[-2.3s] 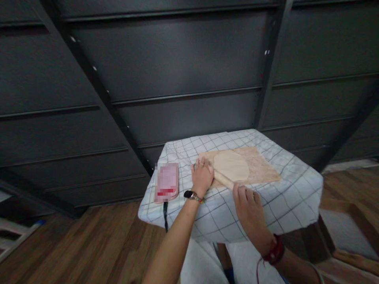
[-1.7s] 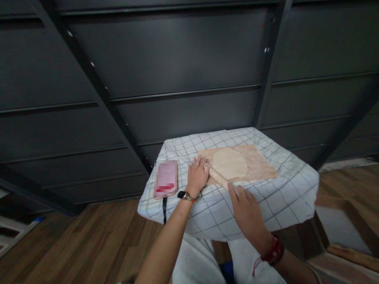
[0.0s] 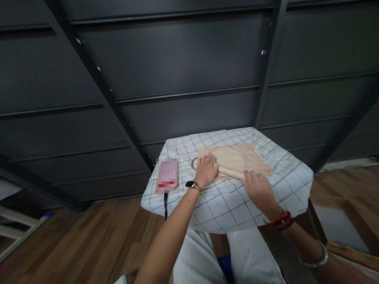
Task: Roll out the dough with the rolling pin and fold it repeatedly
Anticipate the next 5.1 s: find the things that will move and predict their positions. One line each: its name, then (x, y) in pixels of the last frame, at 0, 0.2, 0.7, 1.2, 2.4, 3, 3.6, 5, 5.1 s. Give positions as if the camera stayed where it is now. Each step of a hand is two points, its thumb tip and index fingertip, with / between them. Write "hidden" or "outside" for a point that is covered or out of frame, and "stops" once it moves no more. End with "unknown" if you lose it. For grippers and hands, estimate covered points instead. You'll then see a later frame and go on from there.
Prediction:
wooden rolling pin: (230, 173) (229, 174) (229, 167) (230, 166) (227, 165) (226, 168) (227, 174) (228, 163) (229, 162)
left hand: (215, 164)/(214, 158) (213, 168)/(211, 160) (213, 159)/(211, 155) (217, 158)/(217, 155) (222, 155)/(220, 147) (223, 160)/(222, 157) (223, 171)/(219, 163) (217, 156)/(215, 153) (217, 156)/(216, 155)
right hand: (243, 180)/(245, 176) (243, 181)/(246, 178) (244, 175)/(246, 168) (241, 167)/(240, 165) (236, 156)/(232, 154) (238, 165)/(234, 158) (236, 177)/(235, 170) (236, 156)/(232, 153) (237, 157)/(233, 154)

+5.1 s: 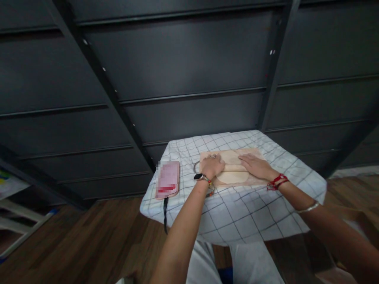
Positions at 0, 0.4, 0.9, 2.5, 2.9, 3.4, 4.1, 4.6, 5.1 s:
wooden rolling pin: (233, 168) (231, 169) (232, 173) (233, 178) (238, 170) (239, 166) (243, 174) (246, 180) (243, 177)
left hand: (221, 162)/(219, 160) (221, 163)/(219, 164) (221, 167)/(218, 162) (221, 176)/(219, 167) (223, 168)/(221, 162) (231, 162)/(229, 159) (238, 179)/(235, 167) (240, 191)/(240, 174) (228, 175)/(234, 166)
right hand: (242, 163)/(238, 159) (243, 167)/(241, 166) (245, 173)/(243, 168) (247, 184)/(245, 176) (255, 175)/(251, 165) (246, 157)/(243, 156) (256, 167)/(256, 170) (261, 177)/(261, 179) (258, 180)/(260, 174)

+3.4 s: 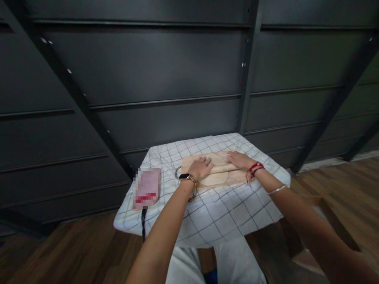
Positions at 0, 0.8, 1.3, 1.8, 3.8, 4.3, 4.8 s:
wooden rolling pin: (220, 168) (223, 175) (226, 181) (223, 178) (200, 164) (197, 164) (197, 166)
left hand: (212, 165)/(211, 162) (218, 181)/(216, 170) (220, 192)/(220, 175) (209, 178)/(215, 168) unknown
right hand: (226, 159)/(224, 159) (235, 168)/(236, 171) (239, 177)/(240, 179) (236, 180)/(238, 174) (204, 184)/(199, 165) (199, 187)/(194, 171) (196, 190)/(192, 184)

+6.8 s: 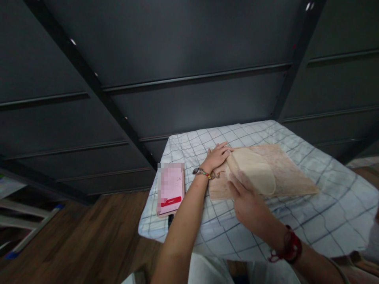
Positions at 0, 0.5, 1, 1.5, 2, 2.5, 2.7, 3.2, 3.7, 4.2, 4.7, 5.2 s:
wooden rolling pin: (233, 166) (229, 166) (239, 164) (248, 167) (246, 171) (244, 179) (243, 182) (240, 184) (238, 185) (242, 181) stops
left hand: (230, 152)/(234, 151) (225, 152)/(228, 152) (227, 152)/(228, 155) (234, 156)/(234, 159) (232, 159)/(236, 154) (228, 165)/(229, 161) (227, 168)/(228, 164) (224, 174)/(226, 170) (222, 177)/(224, 170) (226, 171)/(226, 170) (225, 169)/(225, 168) (227, 167)/(229, 167)
right hand: (234, 200)/(226, 186) (223, 197)/(214, 188) (262, 183)/(245, 171) (272, 176)/(263, 167) (269, 183)/(263, 173) (271, 197)/(262, 183) (270, 202)/(260, 187) (267, 208)/(257, 191) (263, 207)/(253, 194) (269, 193)/(256, 182) (271, 192)/(257, 182) (265, 196)/(259, 185)

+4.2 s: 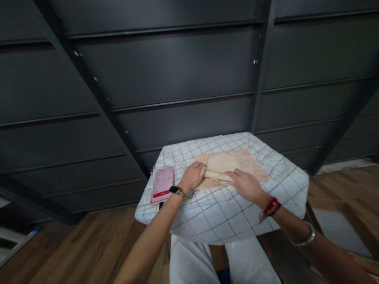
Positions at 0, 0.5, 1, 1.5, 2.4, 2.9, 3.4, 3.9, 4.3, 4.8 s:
wooden rolling pin: (217, 175) (214, 176) (217, 176) (212, 184) (218, 175) (216, 179) (214, 179) (218, 172) (222, 170) (217, 171)
left hand: (205, 168)/(206, 169) (203, 167)/(206, 168) (206, 166)/(209, 167) (202, 172)/(205, 172) (209, 166)/(211, 165) (205, 170)/(208, 167) (204, 172)/(205, 169) (207, 167)/(207, 170) (212, 162)/(213, 159) (206, 161)/(210, 161)
right hand: (234, 182)/(226, 175) (233, 179)/(225, 174) (232, 184)/(228, 178) (228, 200)/(220, 193) (233, 188)/(226, 181) (227, 197)/(222, 189) (227, 195)/(221, 189) (239, 180)/(228, 175) (236, 180)/(231, 174) (232, 190)/(223, 181)

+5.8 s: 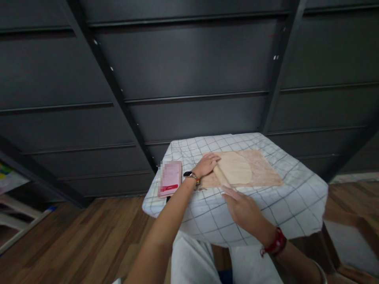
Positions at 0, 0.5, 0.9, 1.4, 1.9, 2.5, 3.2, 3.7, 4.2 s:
wooden rolling pin: (221, 177) (220, 176) (230, 167) (236, 162) (230, 159) (233, 162) (229, 157) stops
left hand: (215, 161)/(221, 160) (211, 159)/(214, 161) (220, 155)/(219, 160) (223, 155)/(223, 156) (221, 147)/(221, 150) (222, 155)/(222, 153) (218, 144)/(217, 145) (218, 146)/(217, 148) unknown
right hand: (230, 202)/(222, 199) (233, 196)/(222, 196) (248, 179)/(237, 174) (251, 164)/(245, 156) (242, 151)/(240, 149) (244, 156)/(239, 152) (239, 146)/(238, 143) (236, 146)/(235, 145) (236, 150)/(236, 146)

